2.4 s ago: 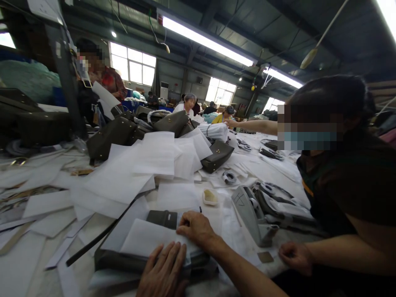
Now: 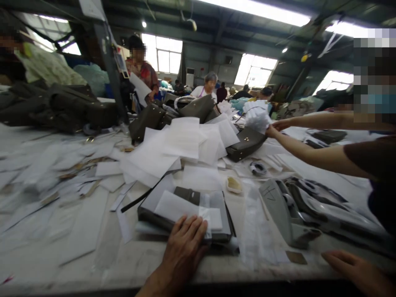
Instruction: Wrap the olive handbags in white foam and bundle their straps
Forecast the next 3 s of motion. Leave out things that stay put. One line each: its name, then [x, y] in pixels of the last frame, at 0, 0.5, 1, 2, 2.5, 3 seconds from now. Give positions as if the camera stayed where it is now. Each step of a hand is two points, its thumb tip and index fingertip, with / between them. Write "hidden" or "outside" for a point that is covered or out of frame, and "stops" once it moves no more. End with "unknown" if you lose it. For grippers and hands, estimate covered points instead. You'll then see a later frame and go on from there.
olive handbag wrapped in white foam: [186, 212] [187, 212] [187, 210] [185, 209] [193, 215] [201, 221]
clear plastic strip: [205, 216] [201, 215] [205, 218] [202, 204] [209, 211] [217, 219]
left hand: [209, 240]/[210, 222] [210, 242]/[209, 223] [208, 240]/[208, 221] [200, 238]/[202, 217] unknown
right hand: [322, 250]/[331, 254] [211, 216]/[209, 219] [203, 213]/[203, 208] [202, 228]/[198, 212] unknown

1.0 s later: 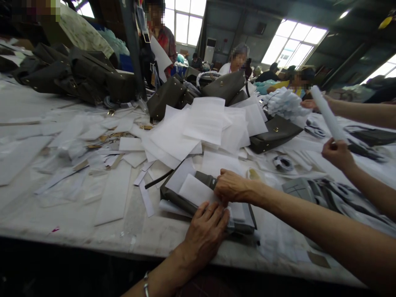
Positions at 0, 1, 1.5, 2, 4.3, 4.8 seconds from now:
olive handbag wrapped in white foam: [207, 196] [207, 195] [215, 202] [223, 209] [219, 199] [217, 206]
clear plastic strip: [228, 208] [227, 194] [234, 203] [243, 213] stops
right hand: [223, 202]/[224, 197] [224, 217]/[220, 201] unknown

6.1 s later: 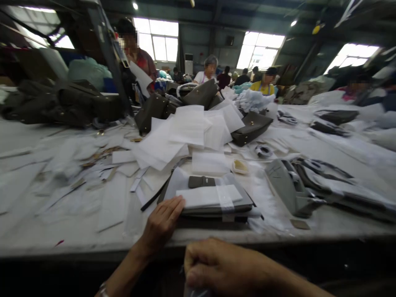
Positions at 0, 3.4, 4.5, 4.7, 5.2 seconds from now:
olive handbag wrapped in white foam: [205, 196] [208, 186] [204, 190] stops
clear plastic strip: [193, 287] [198, 215] [179, 175] [174, 182] [182, 198]
left hand: [173, 213]/[186, 203] [186, 205]/[195, 194] [184, 209]/[188, 203] [183, 209]/[188, 203] [177, 208]/[181, 199]
right hand: [191, 292]/[192, 288] [201, 243]/[204, 246] [175, 163]/[176, 163] [173, 189]/[172, 193] [190, 208]/[177, 212]

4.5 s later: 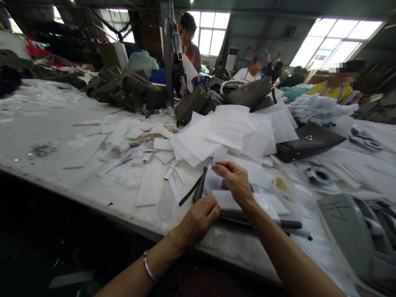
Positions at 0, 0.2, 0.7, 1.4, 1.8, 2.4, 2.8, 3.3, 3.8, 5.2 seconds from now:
clear plastic strip: [217, 177] [210, 183] [217, 202] [218, 207] [220, 202] [218, 216] [218, 215] [219, 208] [220, 207] [218, 199]
left hand: [216, 214]/[221, 209] [215, 214]/[221, 209] [209, 211]/[216, 203] [211, 212]/[219, 205] [213, 214]/[221, 207] [211, 216]/[221, 207] [213, 217]/[221, 205] [213, 215]/[221, 204] [212, 214]/[220, 208] [216, 217]/[220, 208]
right hand: [216, 165]/[215, 164] [209, 190]/[207, 193] [224, 217]/[211, 216] [225, 178]/[221, 181] [225, 175]/[220, 175] [226, 256]/[215, 239] [221, 243]/[217, 247] [201, 250]/[200, 259] [223, 244]/[225, 253] [229, 219]/[228, 223]

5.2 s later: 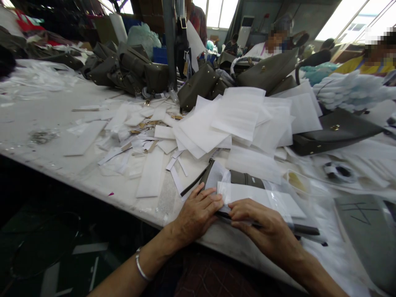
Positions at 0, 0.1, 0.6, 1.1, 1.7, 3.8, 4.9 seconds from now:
clear plastic strip: [224, 196] [225, 199] [220, 219] [224, 206] [225, 200] [229, 190] [224, 190]
left hand: [221, 214]/[225, 204] [214, 207]/[224, 204] [217, 205]/[225, 205] [217, 205]/[226, 205] [223, 219]/[226, 205] [228, 210]/[233, 202] [232, 215]/[235, 203]
right hand: [236, 220]/[234, 224] [239, 243]/[234, 250] [229, 271]/[223, 259] [227, 244]/[210, 237] [234, 206]/[225, 206] outside [314, 238]/[317, 241]

